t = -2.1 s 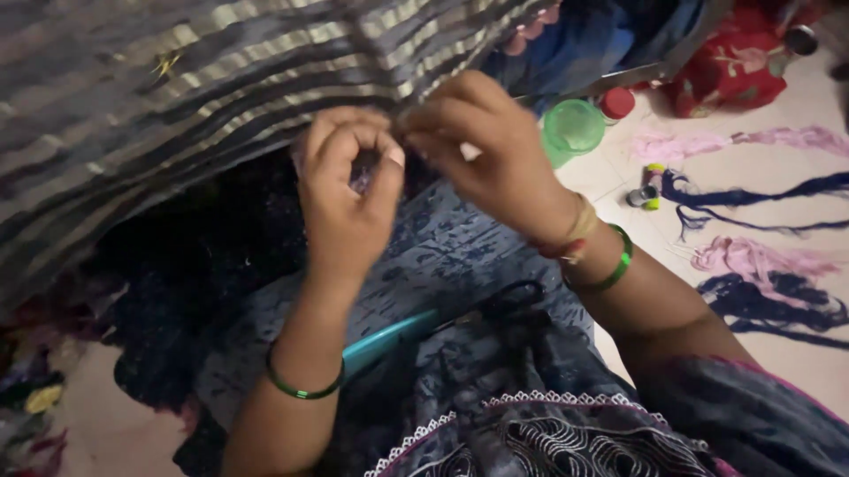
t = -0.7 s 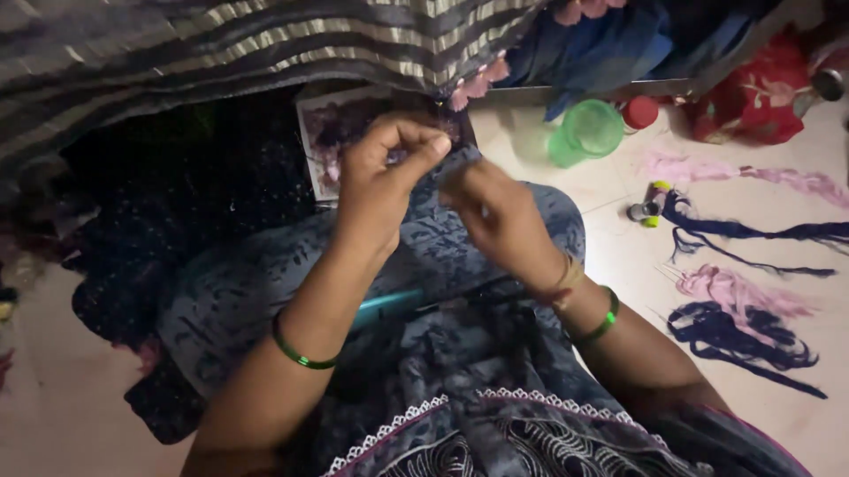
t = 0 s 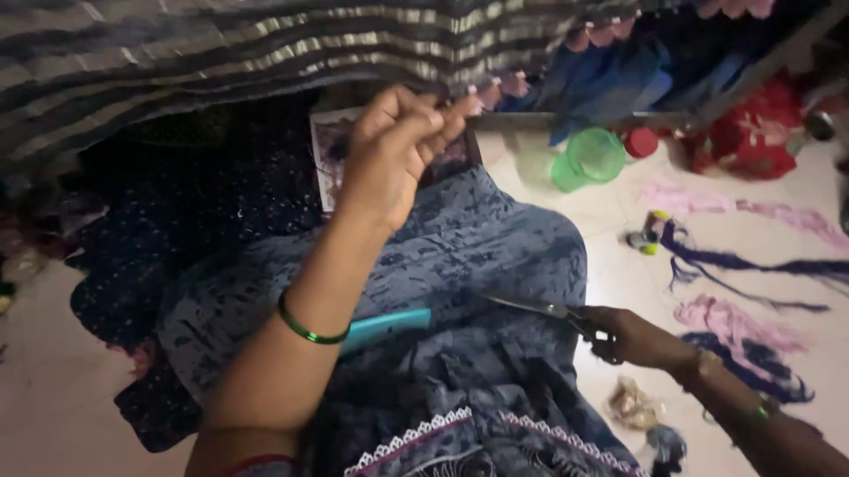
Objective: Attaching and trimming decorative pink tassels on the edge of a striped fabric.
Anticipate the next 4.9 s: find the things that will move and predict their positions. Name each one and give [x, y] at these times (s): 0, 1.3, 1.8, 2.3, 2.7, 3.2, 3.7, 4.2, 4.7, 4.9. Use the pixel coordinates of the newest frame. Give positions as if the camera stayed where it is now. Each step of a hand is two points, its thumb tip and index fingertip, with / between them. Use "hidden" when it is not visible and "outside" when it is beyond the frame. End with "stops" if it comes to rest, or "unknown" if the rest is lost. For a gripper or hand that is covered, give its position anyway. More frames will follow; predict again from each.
black-handled metal scissors: [557, 311] [577, 151] [526, 124] [537, 188] [500, 276] stops
grey and gold striped fabric with tassels: [292, 56] [300, 52] [292, 54] [298, 51] [298, 51] [298, 51] [298, 51] [306, 45] [371, 49] hidden
short navy thread tuft on a needle: hidden hidden [443, 141] [401, 168] [395, 172] [444, 156] [557, 174] [598, 270] [590, 255] [590, 255]
left hand: [431, 117]/[426, 119] [441, 117]/[449, 115] [438, 124]/[443, 125] [397, 152]/[403, 148] [382, 159]/[393, 159] [364, 180]/[349, 158] [439, 165]/[424, 139] [423, 55]/[452, 79] [449, 78]/[436, 86] [484, 129]/[458, 84]
right hand: [597, 349]/[569, 320] [608, 235]/[630, 196] [571, 192]/[586, 133] [592, 229]/[584, 211] [531, 283]/[520, 273] [473, 164]/[477, 170] [601, 193]/[600, 192] [605, 281]/[607, 287] [606, 303]/[609, 300] [622, 317]/[626, 315]

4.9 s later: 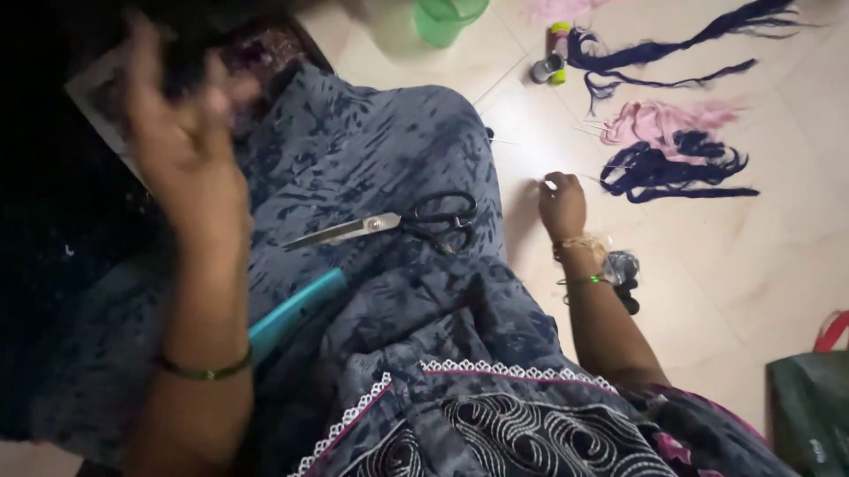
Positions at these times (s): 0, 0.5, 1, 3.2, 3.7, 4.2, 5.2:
long navy thread bundle on a needle: [670, 172] [674, 166] [666, 156] [242, 71] [195, 87] [213, 117] outside
left hand: [215, 84]/[132, 35] [247, 180]/[238, 158] [250, 197]/[248, 187] outside outside outside [280, 114]/[298, 107]
right hand: [541, 184]/[545, 180] [569, 180]/[576, 179] [716, 105]/[717, 101] unknown

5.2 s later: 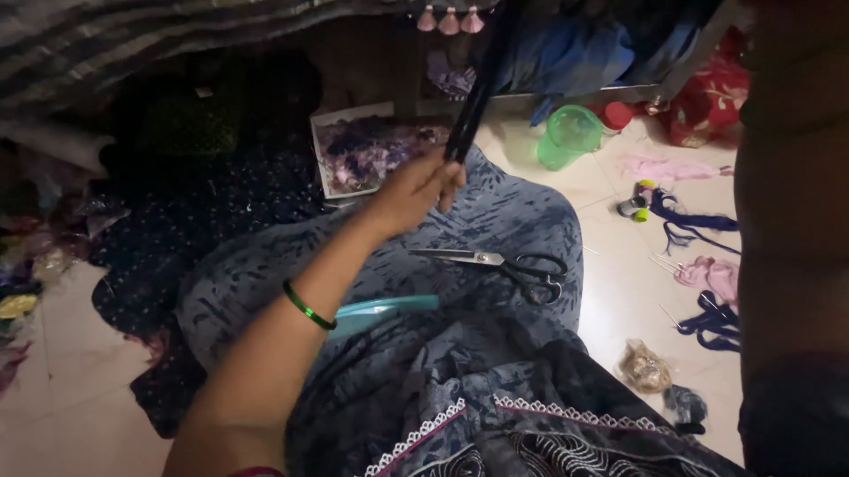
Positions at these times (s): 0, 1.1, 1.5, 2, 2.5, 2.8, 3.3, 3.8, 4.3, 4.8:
turquoise comb: [382, 311] [382, 311] [367, 329] [307, 271] [309, 291] [306, 270] [278, 279] [280, 308] [275, 293] [262, 243]
long navy thread bundle on a needle: [480, 86] [291, 250] [284, 270] [290, 305] [296, 308] [296, 311] [296, 320] [295, 326] [289, 325] [290, 318]
left hand: [452, 168]/[464, 169] [177, 292]/[197, 277] [239, 327]/[240, 316] [244, 357]/[244, 361] [271, 384]/[261, 392] [273, 400]/[263, 406] [268, 412]/[261, 424] [285, 419]/[285, 430] [285, 421]/[279, 431] [290, 425]/[284, 427]
right hand: [522, 31]/[519, 21] [378, 212]/[375, 212] [388, 329]/[376, 312] [343, 272]/[337, 264] [339, 265]/[330, 256] [336, 250]/[335, 243] [304, 260]/[306, 250] [309, 287]/[302, 277] [307, 256]/[299, 245] [313, 257]/[307, 250]

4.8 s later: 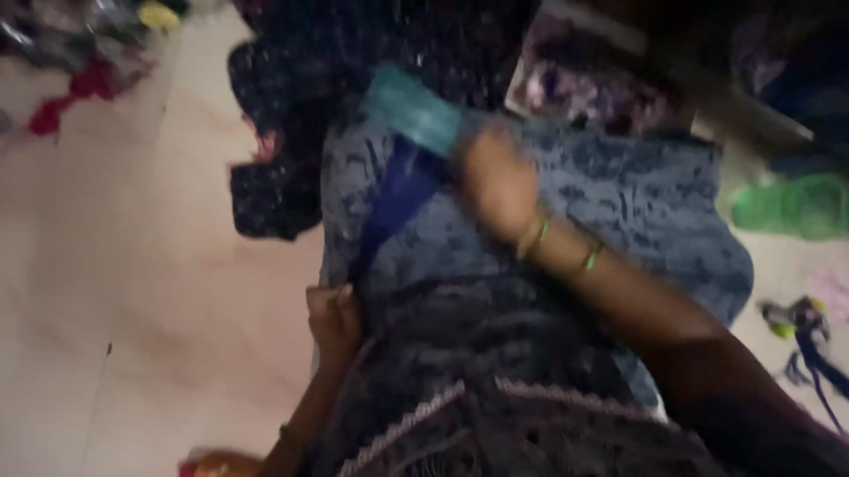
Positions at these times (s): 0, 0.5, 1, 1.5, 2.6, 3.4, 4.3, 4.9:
turquoise comb: [424, 117] [386, 197] [428, 128] [449, 119] [416, 194] [730, 371] stops
long navy thread bundle on a needle: [397, 201] [383, 217] [394, 202] [387, 204] [371, 219] [596, 244] outside [727, 224]
left hand: [348, 292]/[342, 290] [340, 289]/[334, 296] [345, 292]/[340, 298] [346, 293]/[343, 297] [338, 296]/[335, 292] [564, 248]/[560, 241] [742, 141]/[775, 40] [810, 82]/[810, 63]
right hand: [466, 162]/[465, 151] [443, 208]/[427, 185] [470, 159]/[473, 147] [500, 165]/[486, 143] [459, 230]/[458, 215] [617, 286]/[627, 224] outside [759, 193]/[765, 182]

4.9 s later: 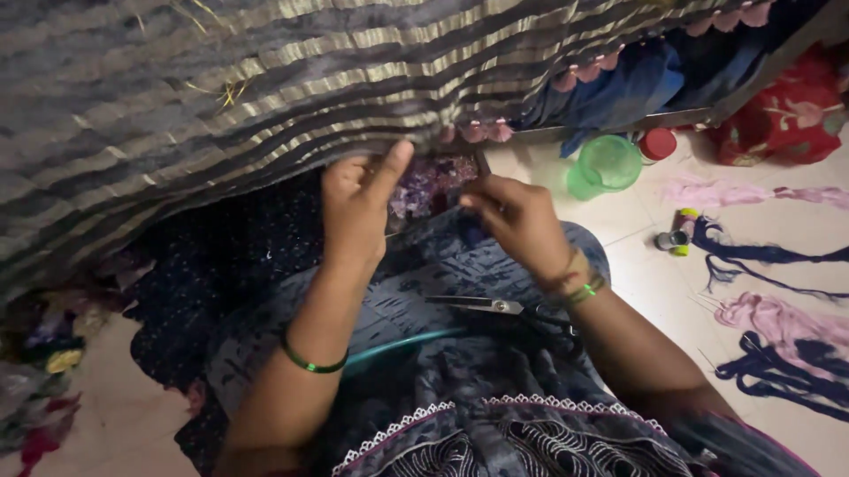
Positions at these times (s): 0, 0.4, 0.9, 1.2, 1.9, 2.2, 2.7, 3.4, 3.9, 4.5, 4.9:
grey and gold striped fabric with tassels: [305, 86] [301, 111] [302, 129] [305, 114] [304, 99] [305, 102] [297, 108] [276, 113] [279, 107] [295, 107] [283, 99]
long navy thread bundle on a needle: [472, 225] [454, 217] [461, 221] [429, 232] [420, 202] [415, 191] [419, 185] [414, 196] [440, 91] [577, 173] [417, 220]
left hand: [404, 150]/[402, 140] [418, 199]/[420, 186] [427, 212]/[430, 202] [409, 188]/[432, 212] [399, 161]/[404, 195] [402, 155]/[409, 199] [407, 157]/[400, 205] [399, 145]/[434, 150] [392, 148]/[418, 144] [414, 174]/[421, 152] [410, 173]/[432, 180]
right hand: [470, 198]/[469, 190] [454, 190]/[447, 189] [465, 202]/[456, 196] [430, 215]/[452, 187] [421, 173]/[431, 151] [454, 124]/[474, 121] [461, 131]/[479, 126] [434, 116]/[459, 107] [520, 130]/[524, 125] [615, 296]/[608, 293] [457, 297]/[441, 286]

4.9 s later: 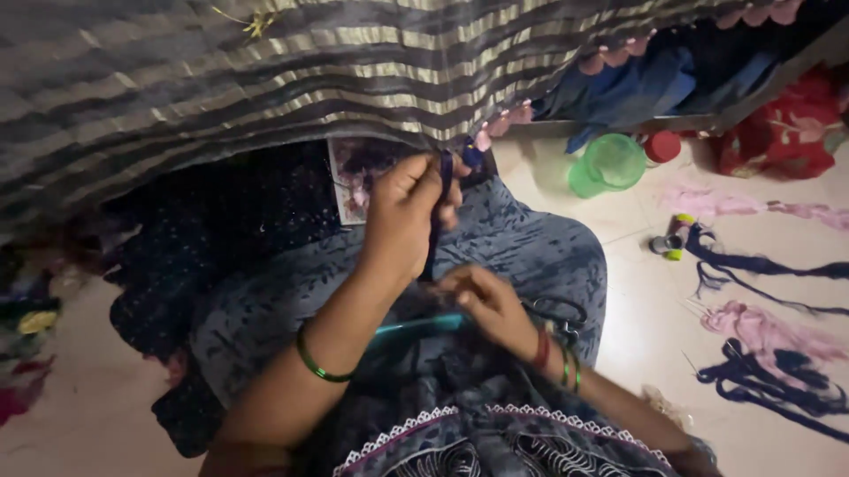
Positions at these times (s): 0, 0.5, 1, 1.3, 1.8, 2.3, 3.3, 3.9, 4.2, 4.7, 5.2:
turquoise comb: [418, 326] [418, 326] [418, 326] [418, 326] [374, 336] [547, 195] [533, 155] [419, 326] stops
grey and gold striped fabric with tassels: [318, 73] [320, 69] [341, 93] [407, 128] [370, 75] [379, 76] [323, 93] [333, 85] [329, 81] [316, 73] [319, 86]
long navy thread bundle on a needle: [439, 212] [445, 183] [464, 193] [430, 174] [434, 183] [450, 174] [432, 207] [461, 168] [460, 225] [480, 202] [465, 191]
left hand: [441, 163]/[462, 173] [430, 175]/[438, 173] [434, 153]/[443, 149] [439, 137]/[436, 122] [461, 134]/[463, 136] [453, 131]/[459, 141] [447, 133]/[446, 148] [452, 182]/[465, 190] [462, 171]/[447, 153] [462, 160]/[472, 164] [475, 165]/[461, 183]
right hand: [471, 294]/[453, 282] [459, 173]/[461, 166] [472, 150]/[461, 161] [453, 226]/[468, 221] [410, 337]/[390, 322] [501, 203]/[469, 219] [516, 168]/[485, 148] [489, 135]/[462, 132] [480, 156]/[465, 165] [522, 150]/[527, 145] unknown

